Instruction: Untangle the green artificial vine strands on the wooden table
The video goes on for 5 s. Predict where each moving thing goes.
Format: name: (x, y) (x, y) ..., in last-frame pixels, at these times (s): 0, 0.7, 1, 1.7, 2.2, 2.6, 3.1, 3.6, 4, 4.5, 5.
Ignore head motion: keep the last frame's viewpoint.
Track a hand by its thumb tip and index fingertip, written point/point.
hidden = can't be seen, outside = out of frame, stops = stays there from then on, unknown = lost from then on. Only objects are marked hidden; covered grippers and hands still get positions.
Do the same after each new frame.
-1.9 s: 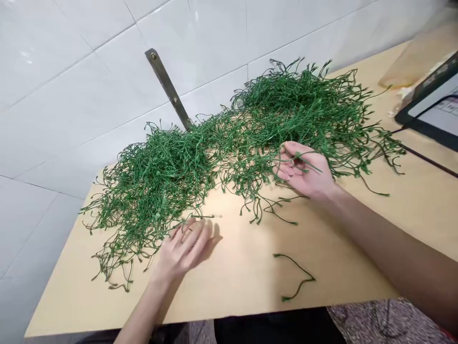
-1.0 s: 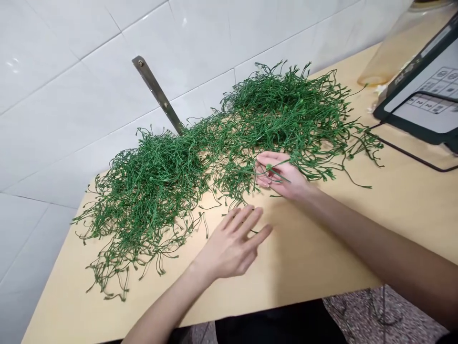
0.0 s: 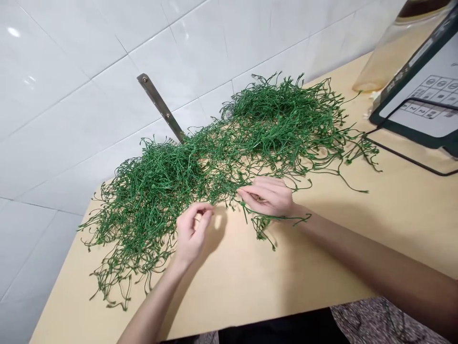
small bunch of green vine strands: (263, 216) (224, 196) (225, 202) (230, 197) (231, 197) (235, 202) stops
left hand: (211, 211)/(213, 209) (215, 192)/(206, 196) (214, 195)/(206, 196) (229, 225)/(223, 214) (234, 206)/(236, 208) (235, 207)/(236, 219) (235, 206)/(230, 221) (236, 209)/(227, 222) (233, 206)/(239, 219) (238, 209)/(239, 219) (238, 207)/(241, 218)
right hand: (240, 193)/(239, 198) (241, 191)/(235, 184) (238, 201)/(231, 197) (242, 200)/(228, 199) (240, 198)/(230, 194) (233, 218)/(243, 215) (235, 209)/(243, 212) (235, 209)/(236, 202) (236, 205)/(232, 204) (236, 198)/(245, 209) (233, 194)/(244, 208)

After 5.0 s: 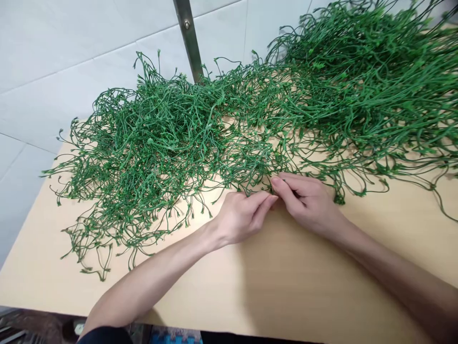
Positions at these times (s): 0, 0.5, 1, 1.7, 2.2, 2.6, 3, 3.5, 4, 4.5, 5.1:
left hand: (272, 199)/(268, 212) (271, 200)/(265, 214) (272, 202)/(265, 209) (275, 208)/(268, 220) (270, 196)/(269, 205) (267, 199)/(267, 202) (269, 196)/(268, 200) (269, 194)/(270, 201) (267, 191)/(262, 205) (269, 193)/(266, 199) (269, 194)/(268, 201)
right hand: (271, 181)/(283, 204) (272, 185)/(287, 206) (268, 188)/(285, 206) (266, 190)/(294, 210) (297, 178)/(286, 206) (274, 191)/(272, 189) (274, 194)/(276, 194) (277, 198)/(276, 198) (276, 197)/(276, 211) (274, 196)/(268, 196) (277, 195)/(276, 201)

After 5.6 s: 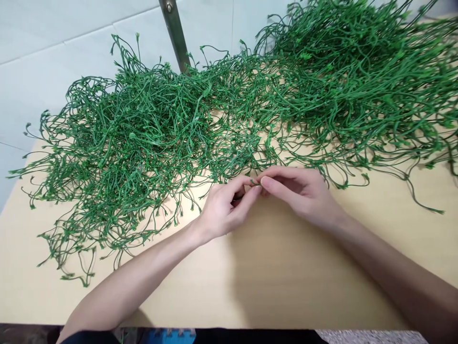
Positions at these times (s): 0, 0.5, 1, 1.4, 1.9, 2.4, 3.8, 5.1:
right hand: (258, 183)/(257, 186) (265, 188)/(260, 188) (262, 193)/(252, 180) (262, 194)/(253, 186) (264, 195)/(254, 190) (263, 195)/(254, 191) (262, 196)/(255, 197) (257, 194)/(255, 196)

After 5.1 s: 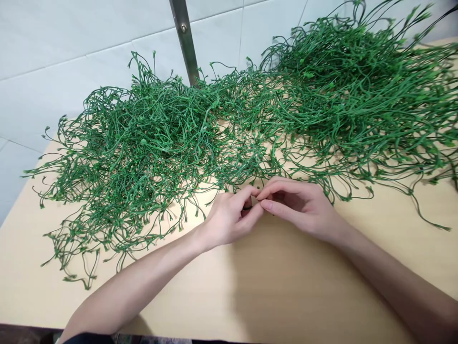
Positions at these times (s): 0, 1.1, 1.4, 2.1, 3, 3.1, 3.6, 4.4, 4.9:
left hand: (261, 205)/(260, 203) (263, 205)/(261, 207) (262, 206)/(261, 206) (263, 206)/(261, 209) (262, 207)/(258, 212) (262, 207)/(257, 213) (261, 207)/(256, 213) stops

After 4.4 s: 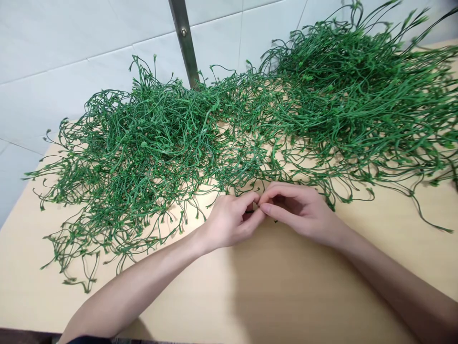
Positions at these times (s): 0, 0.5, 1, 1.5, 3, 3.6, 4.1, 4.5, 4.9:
small bunch of green vine strands: (256, 202) (256, 202) (257, 203) (261, 192) (266, 182) (263, 187) (266, 192) (267, 192) (265, 197)
left hand: (262, 208)/(255, 217) (262, 208)/(254, 217) (262, 209)/(257, 215) (260, 198)/(258, 197) (249, 196)/(259, 180) (246, 190)/(250, 181) (254, 197)/(261, 186) (259, 200)/(258, 191) (254, 203)/(250, 199)
right hand: (262, 205)/(261, 211) (262, 205)/(261, 211) (261, 206)/(260, 211) (265, 198)/(264, 196) (283, 179)/(284, 181) (293, 172)/(300, 162) (262, 202)/(266, 201) (267, 196)/(273, 195) (258, 205)/(260, 199)

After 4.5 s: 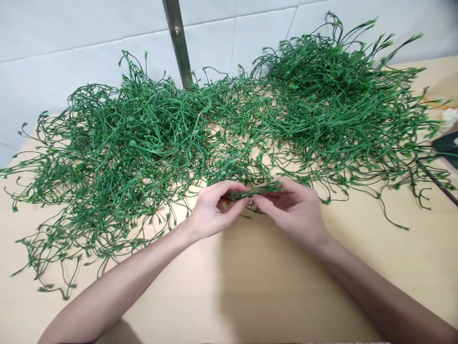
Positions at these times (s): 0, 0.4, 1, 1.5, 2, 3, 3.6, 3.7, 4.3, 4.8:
small bunch of green vine strands: (254, 193) (253, 199) (244, 202) (244, 202) (245, 202) (244, 205) stops
left hand: (246, 201)/(246, 192) (242, 204)/(239, 200) (236, 196)/(226, 202) (243, 194)/(232, 205) (253, 207)/(242, 202) (247, 204)/(243, 206) (251, 205)/(245, 201) (249, 205)/(243, 204) (243, 206)/(246, 206) (251, 206)/(251, 202)
right hand: (254, 197)/(259, 196) (246, 206)/(247, 200) (245, 207)/(245, 201) (247, 198)/(250, 199) (250, 194)/(258, 202) (251, 199)/(255, 194) (250, 195)/(256, 203) (250, 196)/(256, 205) (248, 203)/(253, 206) (253, 200)/(255, 203)

